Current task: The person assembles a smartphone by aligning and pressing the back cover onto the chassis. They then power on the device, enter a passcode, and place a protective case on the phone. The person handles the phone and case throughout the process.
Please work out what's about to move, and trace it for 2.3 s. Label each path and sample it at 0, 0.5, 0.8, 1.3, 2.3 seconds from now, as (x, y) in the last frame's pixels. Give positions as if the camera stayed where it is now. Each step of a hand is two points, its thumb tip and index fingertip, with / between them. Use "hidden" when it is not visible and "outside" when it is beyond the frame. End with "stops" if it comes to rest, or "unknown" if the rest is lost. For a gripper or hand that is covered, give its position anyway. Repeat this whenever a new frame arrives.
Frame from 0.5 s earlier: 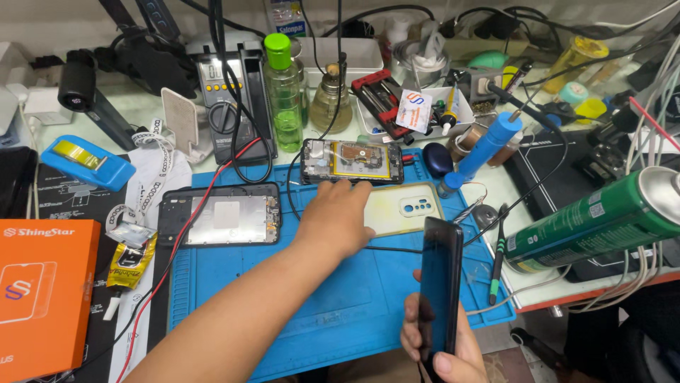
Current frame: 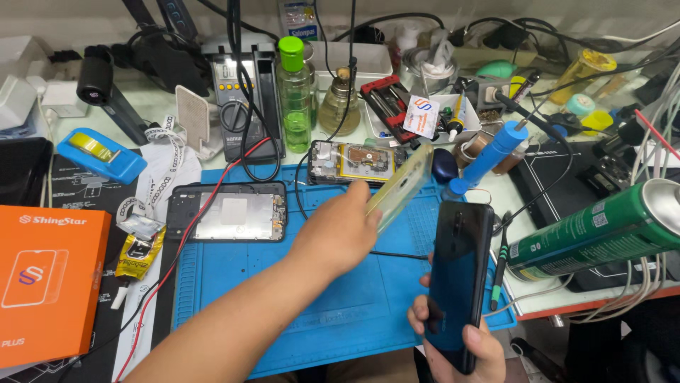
black smartphone: (459, 285) (369, 258) (352, 264) (337, 278) (345, 268)
yellowed clear phone case: (395, 194) (343, 244) (348, 264) (337, 278) (345, 268)
left hand: (377, 222)/(365, 210) (342, 282)/(341, 249) (348, 298)/(337, 260) (312, 289)/(318, 270) (337, 325)/(320, 264)
right hand: (469, 331)/(440, 262) (352, 310)/(386, 245) (337, 319)/(380, 246) (372, 349)/(368, 292) (382, 331)/(377, 302)

